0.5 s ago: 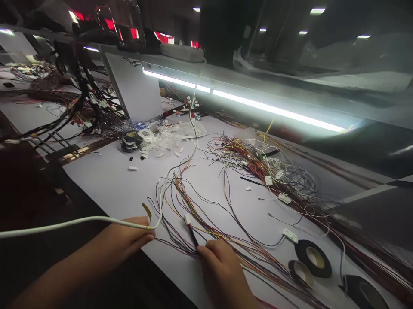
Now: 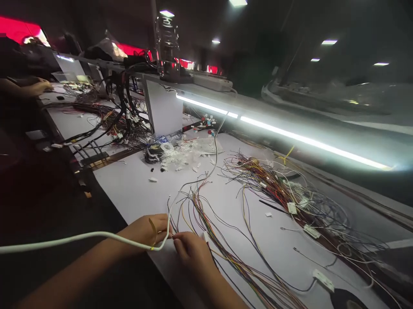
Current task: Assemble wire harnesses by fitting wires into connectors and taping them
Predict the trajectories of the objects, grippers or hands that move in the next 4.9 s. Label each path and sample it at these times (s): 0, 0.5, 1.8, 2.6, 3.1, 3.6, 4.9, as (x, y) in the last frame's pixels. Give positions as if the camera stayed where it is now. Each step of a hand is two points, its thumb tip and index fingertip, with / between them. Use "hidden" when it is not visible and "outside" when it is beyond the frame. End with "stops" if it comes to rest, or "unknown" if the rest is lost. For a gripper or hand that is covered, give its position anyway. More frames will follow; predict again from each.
multicolored wire harness with black sleeve: (210, 244) (203, 222) (213, 235) (214, 239) (212, 245) (214, 244) (215, 241)
small white plastic connector: (152, 180) hidden (187, 249) (190, 254) (188, 267) (187, 260) (185, 253)
left hand: (162, 235)/(163, 239) (149, 190)/(153, 191) (179, 255)/(179, 252) (180, 259)/(179, 262) (177, 270)/(177, 273) (176, 267)/(176, 271) (175, 256)/(177, 257)
right hand: (169, 246)/(164, 241) (186, 232)/(181, 232) (196, 258)/(199, 270) (186, 264)/(190, 274) (185, 280)/(188, 287) (181, 270)/(185, 277) (186, 262)/(181, 259)

